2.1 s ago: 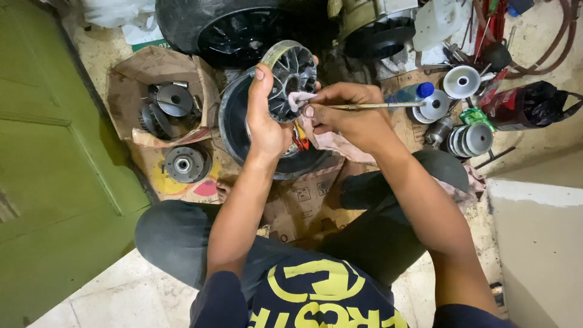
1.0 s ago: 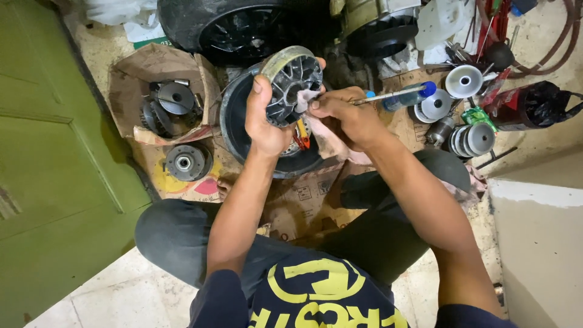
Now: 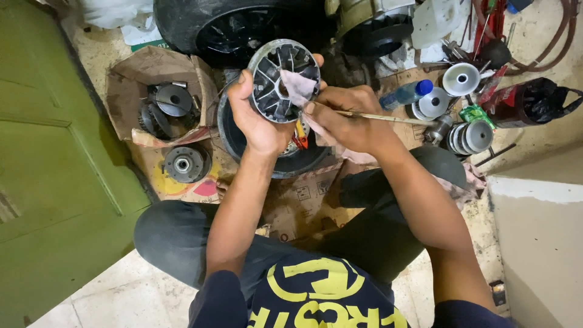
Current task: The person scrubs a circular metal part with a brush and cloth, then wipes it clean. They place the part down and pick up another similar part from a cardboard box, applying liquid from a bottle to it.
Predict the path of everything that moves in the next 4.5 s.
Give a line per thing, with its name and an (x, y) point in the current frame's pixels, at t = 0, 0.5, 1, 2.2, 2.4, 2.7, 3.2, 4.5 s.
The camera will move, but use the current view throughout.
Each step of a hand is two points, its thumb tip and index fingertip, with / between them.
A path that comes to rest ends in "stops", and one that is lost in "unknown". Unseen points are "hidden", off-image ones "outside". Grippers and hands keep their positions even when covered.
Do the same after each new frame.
round ribbed metal variator pulley: (282, 80) (292, 81) (288, 80) (278, 79) (272, 80) (257, 85) (269, 82) (288, 84)
pale pink cloth rag: (322, 133) (325, 138) (291, 98) (287, 109) (284, 109) (311, 83) (296, 122) (292, 106)
thin long-handled brush: (378, 117) (370, 125) (339, 138) (337, 152) (326, 166) (359, 139) (362, 144) (341, 150)
left hand: (242, 74)/(298, 54) (257, 71)/(303, 55) (260, 72)/(299, 57) (271, 94)/(269, 50) (267, 91)/(260, 49) (233, 91)/(251, 50) (233, 88)/(275, 49) (255, 88)/(297, 61)
right hand: (311, 114)/(317, 111) (316, 112)/(319, 106) (298, 118)/(304, 110) (295, 127)/(298, 121) (293, 134)/(300, 124) (325, 86)/(333, 92) (315, 127)/(322, 122) (298, 122)/(303, 113)

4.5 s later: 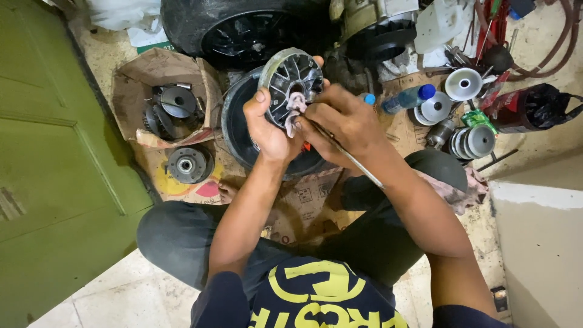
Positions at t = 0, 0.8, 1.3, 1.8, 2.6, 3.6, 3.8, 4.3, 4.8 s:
round ribbed metal variator pulley: (291, 86) (286, 78) (292, 83) (280, 89) (279, 87) (281, 87) (281, 90) (280, 93) (285, 90)
pale pink cloth rag: (295, 108) (301, 107) (297, 114) (293, 120) (293, 112) (294, 117) (293, 120) (290, 132) (290, 130)
thin long-handled brush: (344, 152) (369, 161) (343, 153) (335, 168) (336, 166) (344, 156) (341, 161) (368, 146) (350, 165)
left hand: (259, 90)/(301, 64) (291, 94)/(295, 50) (285, 95)/(307, 58) (249, 93)/(283, 55) (245, 89)/(279, 60) (252, 95)/(279, 59) (250, 96)/(276, 56) (236, 95)/(279, 58) (257, 108)/(278, 60)
right hand: (301, 124)/(306, 115) (314, 125)/(326, 120) (305, 122)/(310, 117) (294, 132)/(300, 128) (294, 119)/(302, 111) (296, 120)/(303, 117) (294, 127)/(300, 120) (305, 139)/(306, 134) (299, 136)/(308, 130)

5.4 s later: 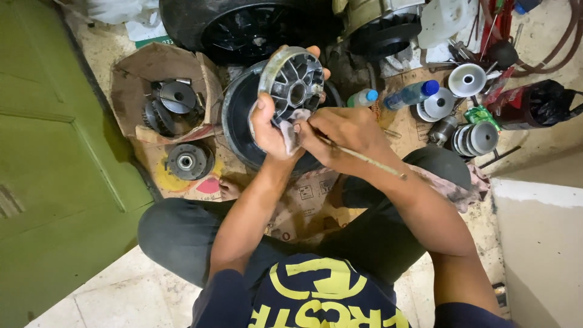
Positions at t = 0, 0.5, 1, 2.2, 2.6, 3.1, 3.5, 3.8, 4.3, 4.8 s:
round ribbed metal variator pulley: (292, 87) (296, 91) (285, 89) (290, 85) (298, 85) (304, 84) (309, 88) (304, 86) (309, 87) (297, 88)
pale pink cloth rag: (291, 130) (289, 140) (287, 132) (291, 127) (296, 125) (295, 130) (321, 142) (310, 130) (298, 132) (296, 132)
thin long-handled brush: (361, 157) (363, 140) (361, 151) (373, 155) (346, 174) (376, 152) (365, 124) (383, 123) (369, 146) (346, 171)
left hand: (258, 94)/(288, 53) (265, 105)/(297, 62) (257, 101)/(277, 56) (251, 91)/(287, 51) (276, 93)/(298, 56) (278, 91)/(308, 56) (276, 80)/(319, 61) (269, 72)/(315, 60) (278, 76)/(318, 55) (269, 89)/(293, 51)
right hand: (301, 129)/(314, 132) (298, 127)/(308, 138) (295, 126)/(294, 122) (309, 130)/(319, 133) (297, 127)/(316, 132) (311, 134)/(321, 132) (311, 118)/(318, 121) (314, 120)/(322, 128) (306, 127)/(315, 126) (300, 128)/(311, 128)

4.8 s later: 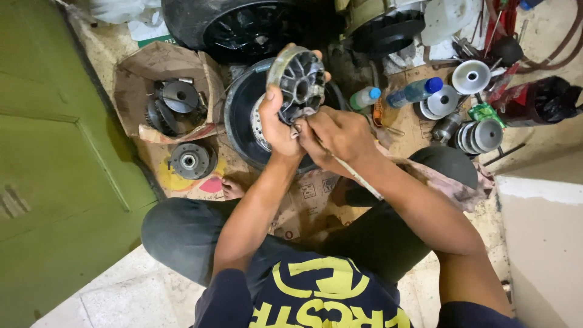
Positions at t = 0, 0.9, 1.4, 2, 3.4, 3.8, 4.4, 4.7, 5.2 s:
round ribbed metal variator pulley: (297, 86) (296, 87) (306, 92) (305, 93) (304, 95) (306, 95) (300, 88) (302, 89) (313, 96)
pale pink cloth rag: (297, 130) (292, 124) (295, 131) (292, 129) (294, 132) (291, 135) (305, 121) (301, 122) (302, 128)
thin long-handled brush: (348, 169) (356, 157) (360, 170) (352, 162) (354, 161) (357, 170) (366, 167) (359, 161) (362, 164)
left hand: (270, 87)/(293, 49) (272, 101)/(288, 54) (281, 104)/(299, 61) (277, 100)/(301, 58) (272, 121)/(292, 62) (281, 121)/(294, 67) (292, 103)/(289, 52) (295, 102)/(291, 51) (271, 87)/(310, 67)
right hand: (301, 126)/(312, 126) (302, 121)/(316, 123) (306, 130)/(314, 122) (305, 132)/(311, 124) (308, 144)/(313, 126) (304, 135)/(313, 126) (319, 149)/(316, 140) (309, 144)/(311, 133) (317, 151)/(319, 136)

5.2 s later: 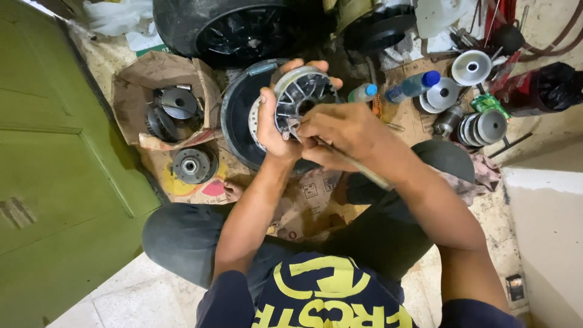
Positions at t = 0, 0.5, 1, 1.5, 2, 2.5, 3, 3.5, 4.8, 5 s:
round ribbed metal variator pulley: (303, 97) (310, 100) (298, 94) (295, 98) (298, 100) (290, 102) (286, 103) (292, 100) (310, 104) (306, 103)
pale pink cloth rag: (292, 128) (298, 135) (295, 131) (288, 133) (288, 133) (294, 133) (291, 132) (284, 138) (326, 144) (326, 147)
thin long-handled brush: (353, 163) (364, 149) (335, 179) (358, 131) (358, 139) (353, 157) (337, 176) (349, 156) (417, 107) (405, 102)
left hand: (261, 89)/(299, 67) (278, 83)/(320, 72) (267, 89)/(288, 60) (258, 103)/(287, 70) (263, 113)/(288, 76) (260, 115)/(278, 71) (258, 121)/(267, 74) (249, 112)/(279, 73) (271, 85)/(315, 72) (266, 85)/(310, 69)
right hand: (309, 152)/(309, 136) (311, 154)/(312, 135) (295, 144)/(303, 134) (303, 129)/(306, 124) (295, 135)/(302, 129) (297, 138)/(308, 130) (295, 149)/(302, 140) (290, 142)/(299, 132) (349, 111)/(357, 104) (354, 78)/(362, 76)

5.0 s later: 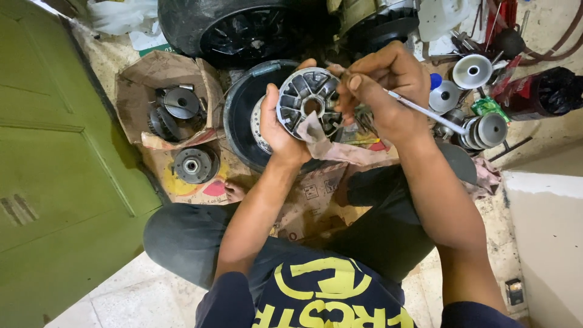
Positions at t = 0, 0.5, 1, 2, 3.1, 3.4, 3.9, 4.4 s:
round ribbed metal variator pulley: (309, 103) (291, 99) (274, 93) (301, 89) (287, 84) (289, 85) (279, 86) (259, 86)
pale pink cloth rag: (328, 148) (300, 118) (324, 140) (318, 132) (298, 130) (307, 132) (290, 119) (285, 112)
thin long-handled brush: (408, 103) (336, 150) (362, 116) (376, 125) (327, 147) (362, 136) (337, 145) (318, 165)
left hand: (269, 85)/(313, 69) (250, 104)/(278, 61) (236, 108)/(257, 54) (263, 102)/(296, 54) (286, 103)/(283, 49) (287, 104)/(283, 49) (241, 94)/(268, 49) (229, 112)/(234, 51)
right hand: (357, 79)/(365, 77) (309, 136)/(309, 123) (314, 105)/(323, 95) (330, 126)/(342, 112) (305, 137)/(293, 112) (318, 130)/(327, 118) (302, 132)/(309, 120) (283, 128)/(292, 119)

